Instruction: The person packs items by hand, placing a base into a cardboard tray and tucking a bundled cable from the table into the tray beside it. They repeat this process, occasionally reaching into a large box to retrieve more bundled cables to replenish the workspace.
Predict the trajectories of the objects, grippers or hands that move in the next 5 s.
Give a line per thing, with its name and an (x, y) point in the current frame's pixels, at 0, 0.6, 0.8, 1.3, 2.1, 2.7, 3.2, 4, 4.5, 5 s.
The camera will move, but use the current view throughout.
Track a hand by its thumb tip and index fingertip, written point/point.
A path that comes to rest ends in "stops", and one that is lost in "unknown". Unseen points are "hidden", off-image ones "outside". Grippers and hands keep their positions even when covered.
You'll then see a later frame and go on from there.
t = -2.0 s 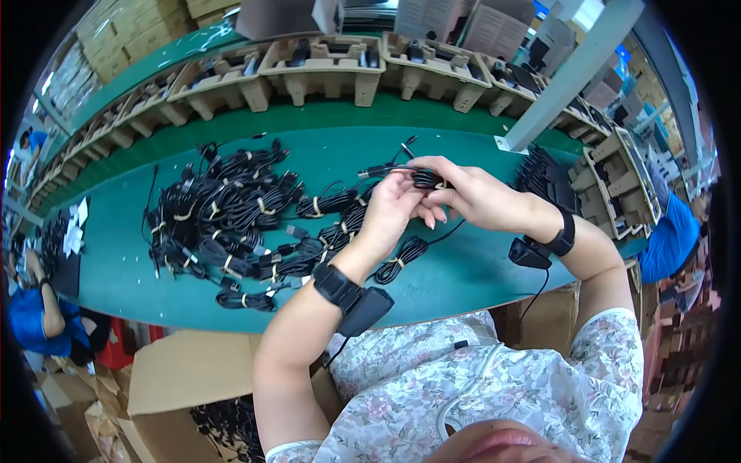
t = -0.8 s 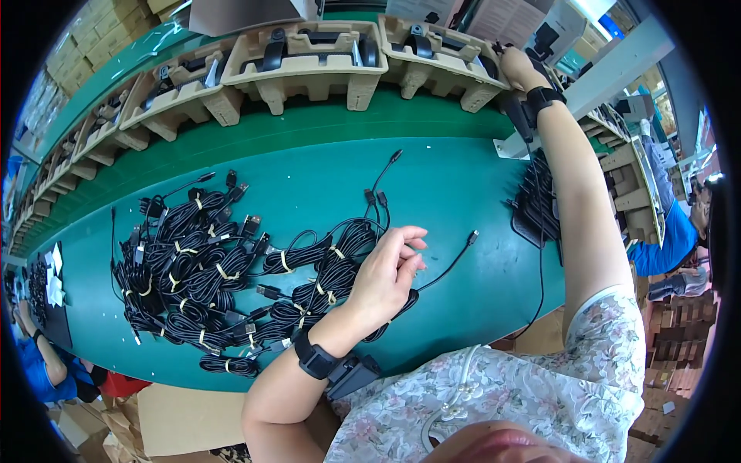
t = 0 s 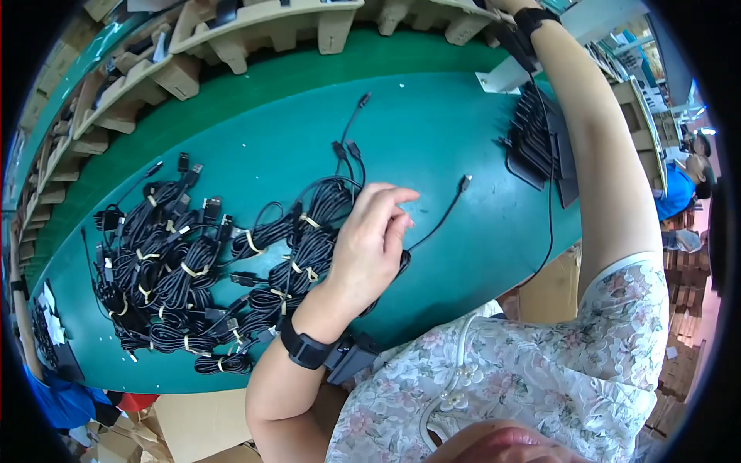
flat black plastic base: (576, 156) (576, 156) (564, 150) (569, 136) outside hidden hidden hidden hidden hidden
bundled black USB cable: (258, 238) (258, 238) (258, 238) (258, 238) (258, 238) (258, 238) (375, 160) outside hidden hidden
left hand: (403, 218)/(412, 201) (398, 214)/(406, 200) (395, 207)/(404, 192) (394, 211)/(402, 197) (395, 219)/(403, 205) (420, 224)/(426, 213) (413, 194)/(417, 171) (392, 196)/(382, 150) (396, 207)/(387, 163) (394, 209)/(389, 171)
right hand: outside (540, 94)/(529, 75) (562, 158)/(553, 118) (542, 153)/(559, 87) outside (270, 213)/(263, 184) (398, 141)/(361, 132) outside outside outside

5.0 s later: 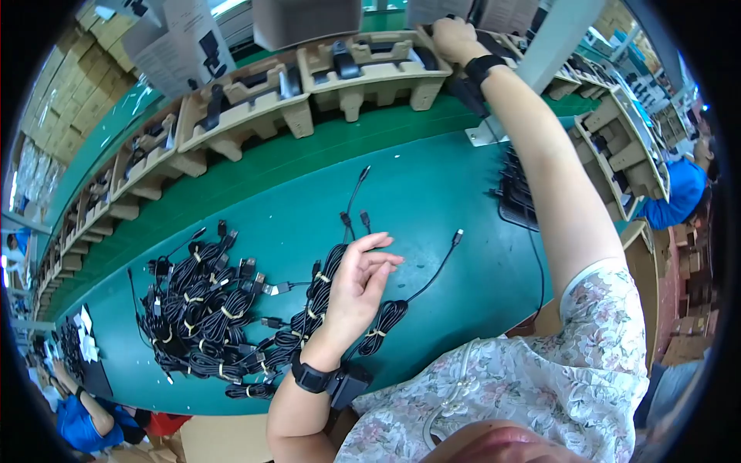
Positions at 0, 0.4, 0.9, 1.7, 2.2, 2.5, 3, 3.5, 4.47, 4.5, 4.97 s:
flat black plastic base: (550, 179) (550, 179) (550, 179) (550, 179) (550, 179) (538, 165) (504, 130) (429, 45) hidden hidden hidden
left hand: (388, 268)/(381, 236) (387, 269)/(386, 241) (393, 268)/(394, 242) (394, 272)/(398, 254) (384, 263)/(389, 244) (381, 258)/(386, 241) (381, 257)/(387, 244) (387, 261)/(393, 249) (371, 275)/(376, 263) (364, 279)/(369, 267) (408, 295)/(427, 295)
right hand: (433, 34)/(439, 32) (438, 33)/(436, 30) (344, 31)/(344, 21) outside (492, 80)/(497, 72) (540, 185)/(541, 148) (523, 154)/(514, 129) (426, 16)/(443, 19) (460, 97)/(453, 89) (477, 126)/(469, 116) (334, 273)/(322, 252)

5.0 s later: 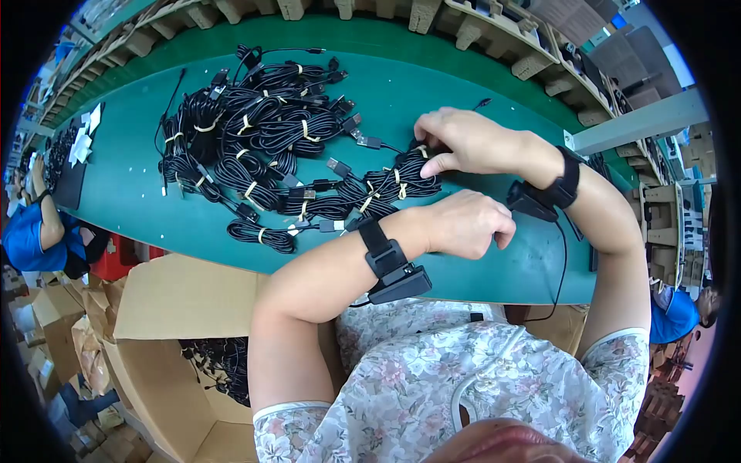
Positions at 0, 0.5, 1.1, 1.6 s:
bundled black USB cable: (424, 150) (539, 98) (500, 124) (612, 51)
left hand: (484, 232)/(499, 244) (522, 194)/(532, 184) (497, 152)/(499, 136) (492, 163)/(497, 149)
right hand: (436, 166)/(434, 142) (540, 75)/(515, 79) (521, 131)/(515, 110) (611, 53)/(617, 52)

